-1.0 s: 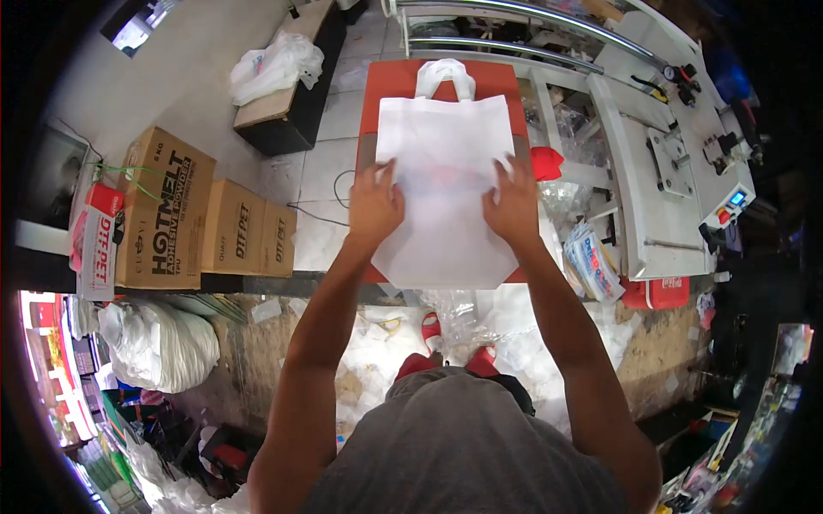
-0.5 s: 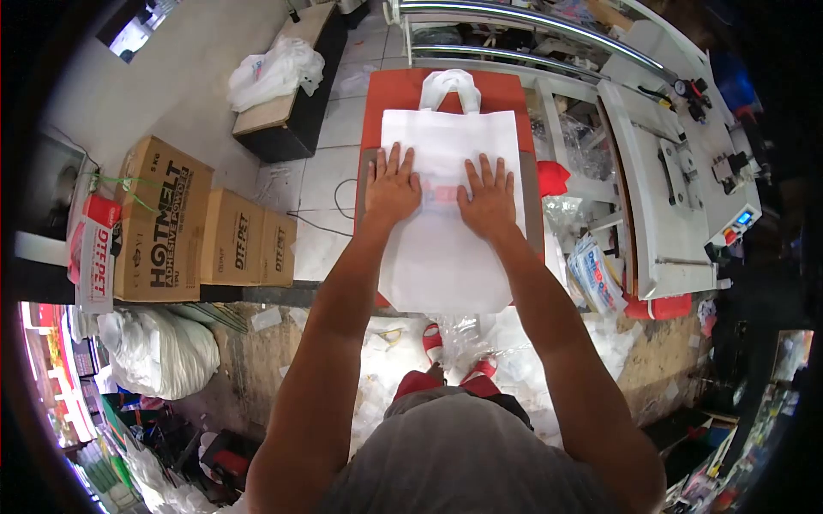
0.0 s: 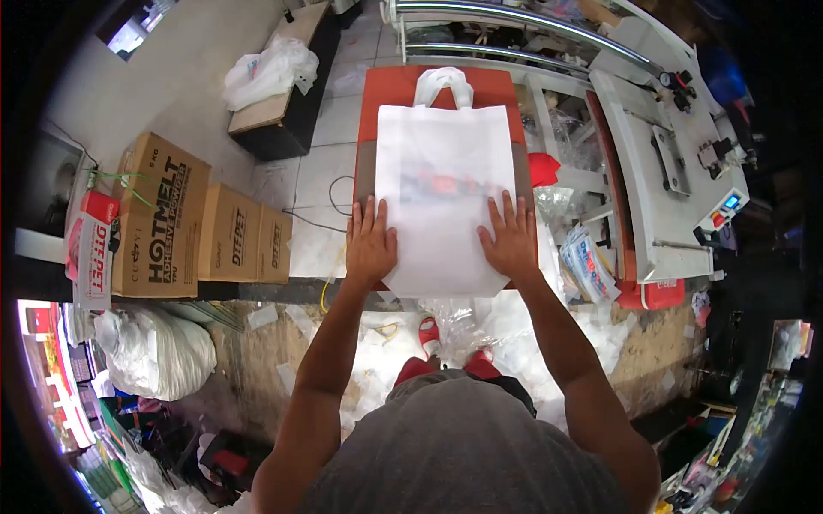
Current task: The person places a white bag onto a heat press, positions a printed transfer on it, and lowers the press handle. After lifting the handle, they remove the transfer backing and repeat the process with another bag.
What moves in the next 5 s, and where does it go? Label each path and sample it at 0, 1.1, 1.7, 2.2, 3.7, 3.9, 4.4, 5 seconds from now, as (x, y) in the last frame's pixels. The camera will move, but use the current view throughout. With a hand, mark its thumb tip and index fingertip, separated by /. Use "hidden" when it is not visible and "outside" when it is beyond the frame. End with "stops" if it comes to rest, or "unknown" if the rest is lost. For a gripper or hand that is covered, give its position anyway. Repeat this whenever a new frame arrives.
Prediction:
printed logo transfer sheet: hidden hidden (571, 311) (474, 233) (446, 185) stops
white heat press head with control box: (669, 177) (669, 177) (669, 177) (669, 177) (669, 177) (669, 177) (676, 181) (655, 166)
left hand: (392, 228)/(381, 199) (419, 411)/(411, 406) (528, 350)/(523, 338) (420, 214)/(414, 201) (397, 212)/(394, 189) (396, 212)/(392, 188) (310, 300)/(306, 289) (349, 374)/(350, 379)
right hand: (483, 226)/(494, 196) (609, 276)/(611, 272) (567, 327)/(565, 324) (535, 210)/(535, 202) unknown

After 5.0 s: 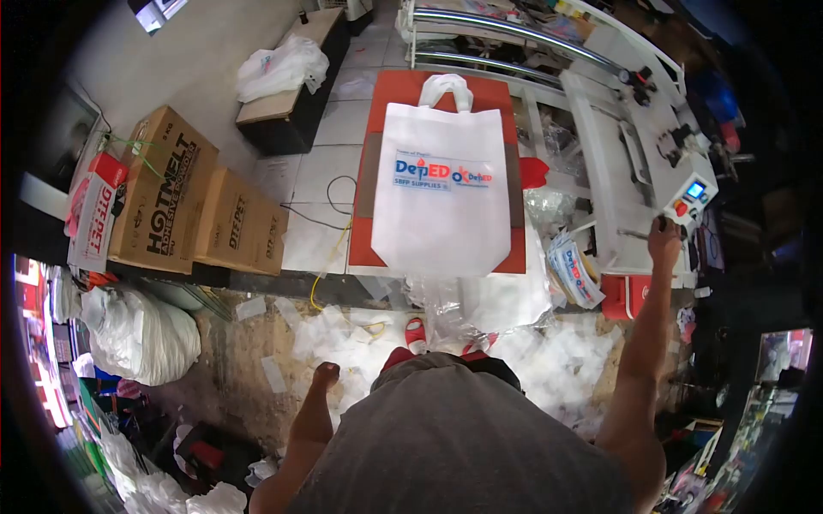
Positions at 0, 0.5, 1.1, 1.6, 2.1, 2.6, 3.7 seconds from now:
white heat press head with control box: (635, 167) (566, 159) (450, 153) (426, 147) stops
clear transfer backing film: hidden (640, 204) (640, 204) (640, 204) (640, 204) (640, 204) (538, 215)
left hand: (336, 362)/(337, 367) (370, 342)/(370, 345) (452, 434)/(453, 434) (461, 445)/(459, 443) (499, 380)/(495, 382) (653, 239)/(654, 232) (559, 259)/(554, 266)
right hand: (657, 215)/(663, 215) (608, 213)/(610, 210) (504, 202)/(501, 192) (592, 303)/(589, 290) (671, 277)/(667, 274) (670, 218)/(675, 209) (668, 220)/(668, 210)

